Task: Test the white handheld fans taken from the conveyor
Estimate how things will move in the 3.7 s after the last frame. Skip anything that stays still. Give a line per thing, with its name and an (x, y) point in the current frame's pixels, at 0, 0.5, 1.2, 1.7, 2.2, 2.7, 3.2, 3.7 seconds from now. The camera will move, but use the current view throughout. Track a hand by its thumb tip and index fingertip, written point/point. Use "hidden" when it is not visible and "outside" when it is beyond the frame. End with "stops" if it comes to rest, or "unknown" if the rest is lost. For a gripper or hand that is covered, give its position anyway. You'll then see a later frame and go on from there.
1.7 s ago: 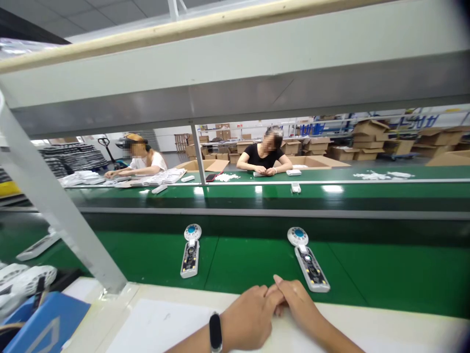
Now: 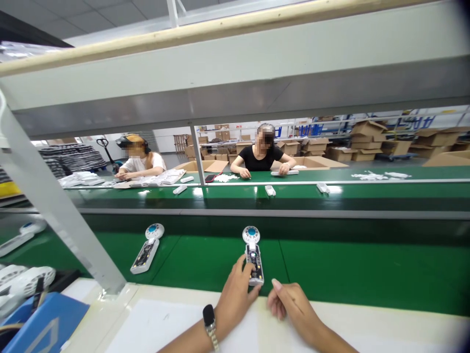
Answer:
white handheld fan with blue center and exposed circuitry: (253, 257) (269, 266) (276, 270) (270, 281) (264, 293) (264, 294) (264, 293) (267, 287)
left hand: (256, 286)/(259, 274) (271, 306)/(270, 290) (275, 311)/(277, 291) (261, 284)/(260, 256) (256, 273)/(257, 252) (257, 273)/(258, 252) unknown
right hand: (273, 283)/(268, 312) (274, 270)/(270, 262) (276, 274)/(271, 265) (270, 289)/(263, 278) (265, 305)/(255, 286) (266, 309)/(255, 284) (266, 310)/(256, 287) (267, 301)/(261, 283)

